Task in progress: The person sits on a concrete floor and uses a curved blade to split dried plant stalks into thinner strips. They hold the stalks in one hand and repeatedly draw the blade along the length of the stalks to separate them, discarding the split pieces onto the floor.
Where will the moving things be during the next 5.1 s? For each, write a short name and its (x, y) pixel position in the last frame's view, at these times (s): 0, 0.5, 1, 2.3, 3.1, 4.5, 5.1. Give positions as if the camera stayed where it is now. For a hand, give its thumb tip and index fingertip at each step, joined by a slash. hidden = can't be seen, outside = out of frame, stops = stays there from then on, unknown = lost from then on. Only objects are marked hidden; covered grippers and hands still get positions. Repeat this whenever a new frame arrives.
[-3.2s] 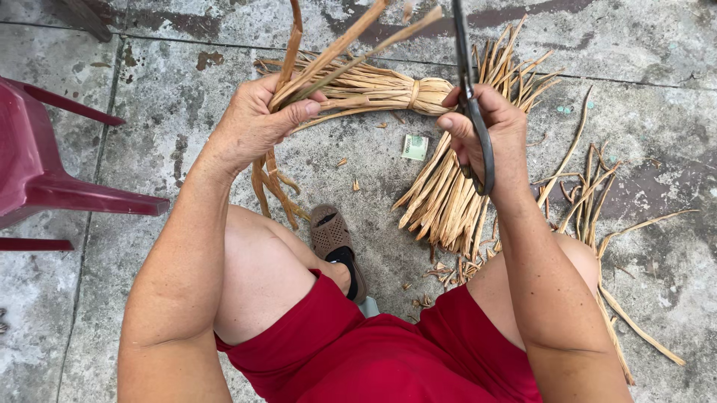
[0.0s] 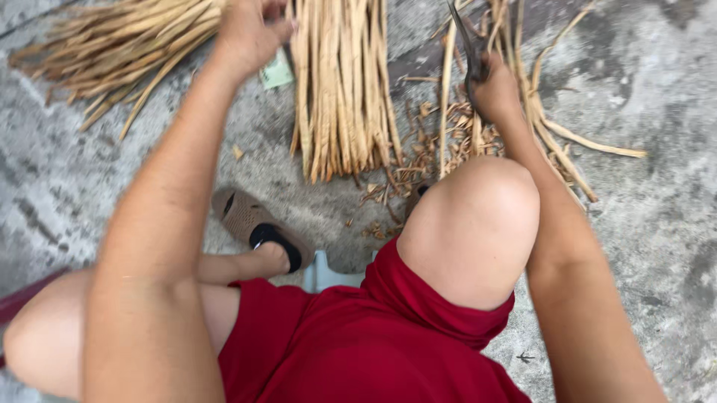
large black scissors: (473, 54) (479, 101) outside (288, 23) (439, 19) (323, 72) (448, 21)
pair of dried stalks: (450, 78) (461, 12) (495, 17) (291, 89) (275, 62) (172, 9) outside
right hand: (466, 77)/(480, 56) (442, 126)/(456, 116) outside (271, 7)/(270, 29) (315, 76)/outside (250, 137)/(295, 11) (332, 52)/outside

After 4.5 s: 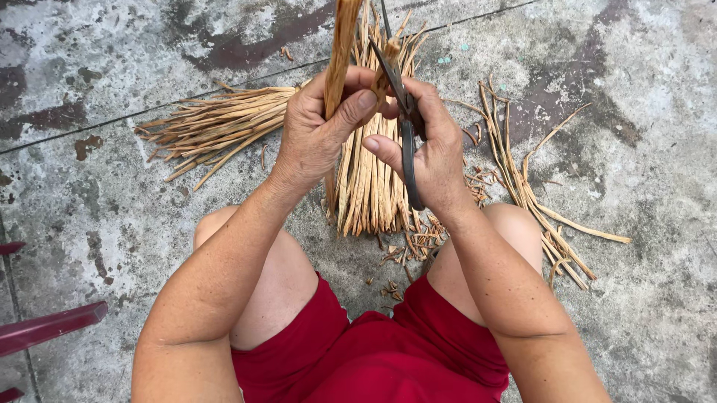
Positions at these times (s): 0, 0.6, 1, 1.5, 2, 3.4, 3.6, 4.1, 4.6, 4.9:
large black scissors: (406, 112) (471, 89) (502, 93) (513, 88) (456, 98) (444, 156) (449, 102) (406, 144) (400, 248) (397, 241)
pair of dried stalks: (342, 78) (352, 76) (403, 112) (414, 143) (384, 102) (412, 132) (428, 149) (380, 144) (322, 160) (293, 153)
left hand: (369, 98)/(375, 79) (371, 98)/(380, 82) (409, 116)/(399, 106) (382, 85)/(380, 92) (397, 88)/(390, 75) (442, 138)/(435, 109) (504, 209)/(501, 187) (382, 67)/(404, 63) (259, 7)/(278, 26) (237, 4)/(275, 20)
right hand: (361, 142)/(394, 85) (415, 100)/(436, 80) (432, 100)/(471, 69) (455, 105)/(476, 66) (404, 113)/(429, 74) (445, 113)/(410, 126) (471, 123)/(436, 116) (384, 172)/(388, 150) (370, 249)/(370, 246) (400, 263)/(386, 238)

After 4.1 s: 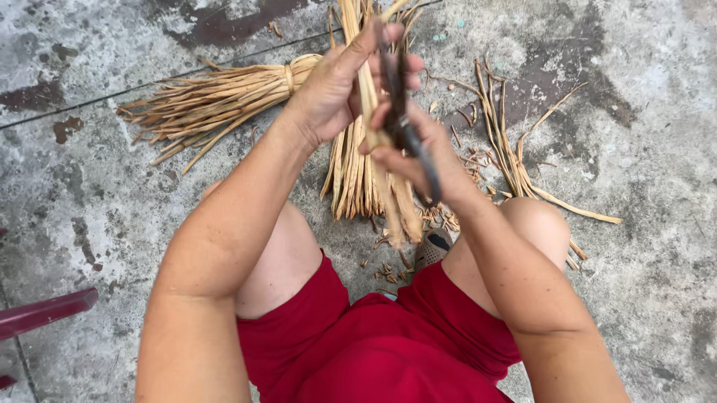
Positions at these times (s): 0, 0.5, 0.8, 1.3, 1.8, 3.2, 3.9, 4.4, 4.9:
large black scissors: (399, 118) (393, 228) (391, 221) (462, 103) (476, 120) (364, 143) (481, 183) (535, 201) (542, 187)
pair of dried stalks: (372, 118) (312, 137) (282, 128) (359, 62) (361, 67) (340, 138) hidden hidden hidden
pair of dried stalks: hidden hidden hidden hidden hidden (493, 145) (493, 145) (525, 166) (544, 180)
left hand: (374, 33)/(397, 31) outside outside (364, 79)/(383, 100) (373, 83)/(384, 91) unknown
right hand: (377, 147)/(381, 124) (363, 229)/(363, 226) (394, 243)/(379, 218) (430, 128)/(439, 95) (439, 136)/(457, 109) (336, 145)/(344, 131) (479, 119)/(495, 106) (533, 205)/(543, 197) (528, 180)/(537, 171)

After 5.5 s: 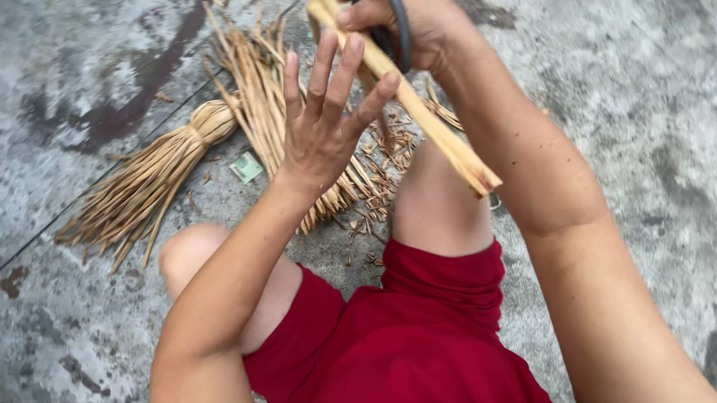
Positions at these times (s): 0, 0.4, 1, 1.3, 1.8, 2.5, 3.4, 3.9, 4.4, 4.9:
large black scissors: (394, 31) (324, 83) (357, 30) (363, 26) (313, 78) (297, 94) (323, 62) (367, 24) (378, 40) (369, 37)
pair of dried stalks: (392, 84) (276, 71) (237, 103) (248, 93) (174, 81) (191, 101) (214, 106) (275, 107) (264, 110) (253, 109)
left hand: (356, 93)/(391, 79) (299, 90)/(303, 75) (292, 106)/(308, 97) (306, 109)/(309, 102) (245, 84)/(242, 80) (254, 83)/(249, 90) (271, 86)/(268, 93) (307, 103)/(309, 105) (244, 76)/(258, 81) (324, 114)/(318, 101)
right hand: (351, 18)/(348, 11) (299, 86)/(299, 71) (306, 71)/(320, 24) (309, 67)/(324, 19) (286, 128)/(290, 56) (273, 140)/(288, 91) (291, 103)/(299, 76) (311, 55)/(326, 18) (323, 84)/(338, 41) (315, 82)/(331, 37)

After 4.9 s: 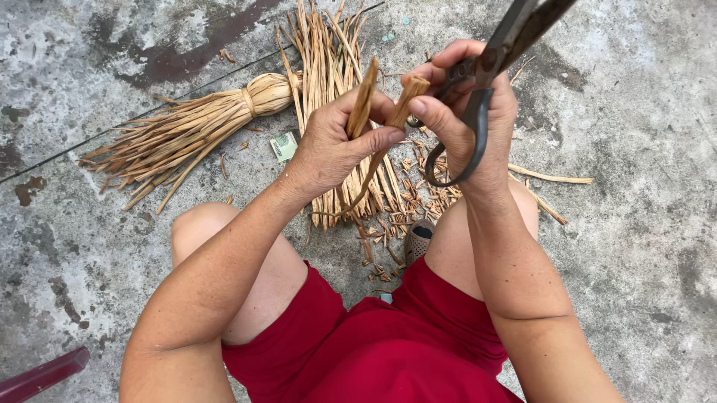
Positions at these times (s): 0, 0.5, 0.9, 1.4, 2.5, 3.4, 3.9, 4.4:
large black scissors: (482, 78) (448, 91) (388, 109) (385, 114) (407, 93) (384, 160) (427, 174) (408, 107)
pair of dried stalks: (370, 129) (357, 120) (336, 112) (335, 112) (363, 112) (285, 137) (257, 162) (295, 125)
left hand: (400, 134)/(397, 119) (376, 104)/(378, 95) (350, 84)/(349, 80) (348, 80)/(345, 79) (381, 113)/(374, 54) (164, 0)/(178, 15) (170, 4)/(200, 42) (333, 77)/(345, 77)
right hand: (410, 105)/(441, 66) (389, 115)/(419, 69) (347, 147)/(382, 91) (346, 140)/(373, 113) (365, 111)/(384, 72) (370, 201)/(368, 177) (401, 191)/(392, 158) (382, 145)/(409, 93)

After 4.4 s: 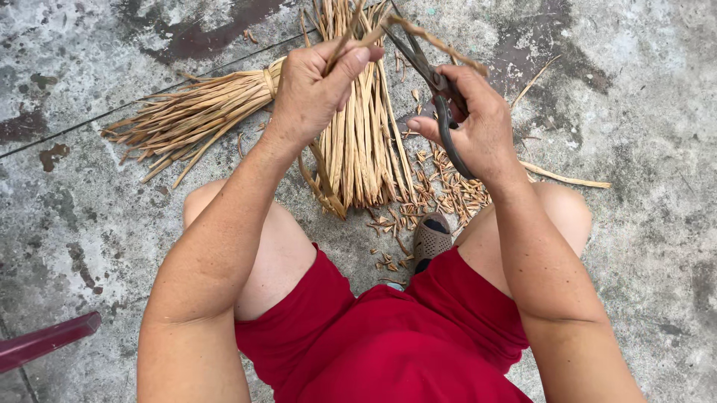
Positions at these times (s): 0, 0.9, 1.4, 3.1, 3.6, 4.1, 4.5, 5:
large black scissors: (437, 90) (436, 96) (443, 94) hidden (545, 177) (519, 175) (568, 118) (448, 31)
pair of dried stalks: (323, 101) (341, 104) (347, 94) (333, 97) hidden hidden hidden hidden
pair of dried stalks: (532, 168) (532, 168) (532, 168) (532, 168) (532, 168) (524, 168) (554, 134) (449, 112)
left hand: (365, 53)/(375, 55) (386, 74)/(389, 75) (385, 65)/(385, 76) (347, 107)/(334, 95) (332, 170)/(324, 152) (333, 160)/(331, 148) (391, 102)/(398, 83) (487, 153)/(526, 130)
right hand: (407, 126)/(439, 75) (404, 130)/(426, 87) (412, 117)/(426, 100) unknown

